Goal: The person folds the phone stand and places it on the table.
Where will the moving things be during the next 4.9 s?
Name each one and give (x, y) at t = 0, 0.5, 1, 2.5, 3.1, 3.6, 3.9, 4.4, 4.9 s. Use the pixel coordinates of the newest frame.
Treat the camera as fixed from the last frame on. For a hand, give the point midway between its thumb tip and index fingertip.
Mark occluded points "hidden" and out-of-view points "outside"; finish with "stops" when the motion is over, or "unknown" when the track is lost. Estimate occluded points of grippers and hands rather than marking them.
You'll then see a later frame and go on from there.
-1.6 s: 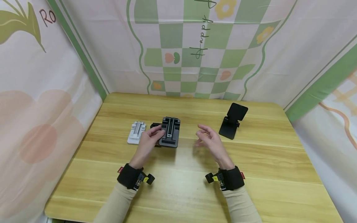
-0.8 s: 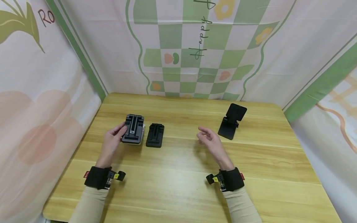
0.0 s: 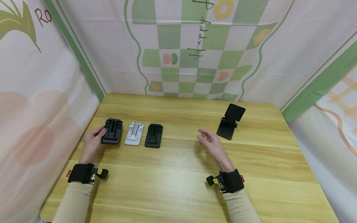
left hand: (108, 127) (110, 128) (112, 130) (123, 122) (152, 132) (170, 142) (176, 146) (183, 151) (186, 153)
right hand: (205, 134) (204, 134) (204, 135) (217, 125) (228, 120) (240, 112) (244, 110) (245, 109) (240, 112)

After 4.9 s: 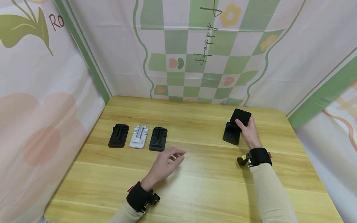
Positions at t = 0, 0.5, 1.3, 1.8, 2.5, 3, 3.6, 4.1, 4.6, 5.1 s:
black folding phone stand: (235, 126) (234, 127) (228, 119) (217, 121) (202, 133) (201, 134) stops
left hand: (190, 157) (193, 157) (191, 144) (192, 138) (199, 139) (200, 140) stops
right hand: (245, 117) (246, 117) (239, 109) (228, 110) (211, 122) (210, 123) stops

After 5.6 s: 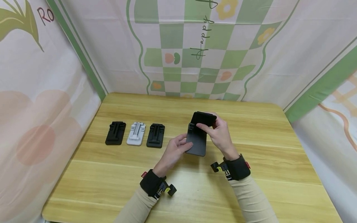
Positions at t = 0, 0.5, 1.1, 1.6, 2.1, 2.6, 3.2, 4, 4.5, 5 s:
black folding phone stand: (199, 133) (200, 133) (200, 132) (198, 133) (196, 135) (195, 136) (194, 138) (193, 136) (193, 133) (194, 131)
left hand: (198, 139) (199, 139) (197, 139) (198, 139) (198, 139) (197, 140) (197, 139) (196, 136) (195, 134) (194, 133)
right hand: (206, 120) (206, 121) (211, 116) (206, 117) (206, 117) (203, 121) (202, 126) (200, 131) (198, 133) (197, 135)

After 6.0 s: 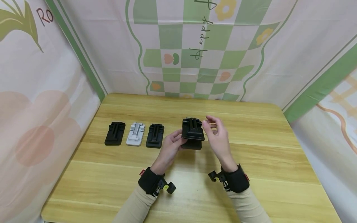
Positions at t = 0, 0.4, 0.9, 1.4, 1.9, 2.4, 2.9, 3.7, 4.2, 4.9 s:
black folding phone stand: (192, 133) (192, 132) (193, 133) (192, 133) (191, 134) (192, 135) (191, 135) (159, 137) (132, 141) (103, 132)
left hand: (193, 133) (192, 133) (192, 133) (188, 128) (192, 129) (192, 131) (192, 132) (157, 133) (129, 136) (97, 128)
right hand: (211, 120) (208, 123) (207, 124) (206, 125) (206, 125) (206, 126) (205, 127) (201, 130) (202, 131) (202, 133)

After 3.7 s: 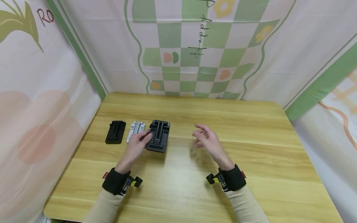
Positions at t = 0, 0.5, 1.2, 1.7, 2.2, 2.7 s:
black folding phone stand: (158, 136) (132, 139) (104, 131) (98, 132) (100, 133) (101, 133)
left hand: (157, 132) (129, 135) (98, 127) (92, 128) (94, 130) (97, 130)

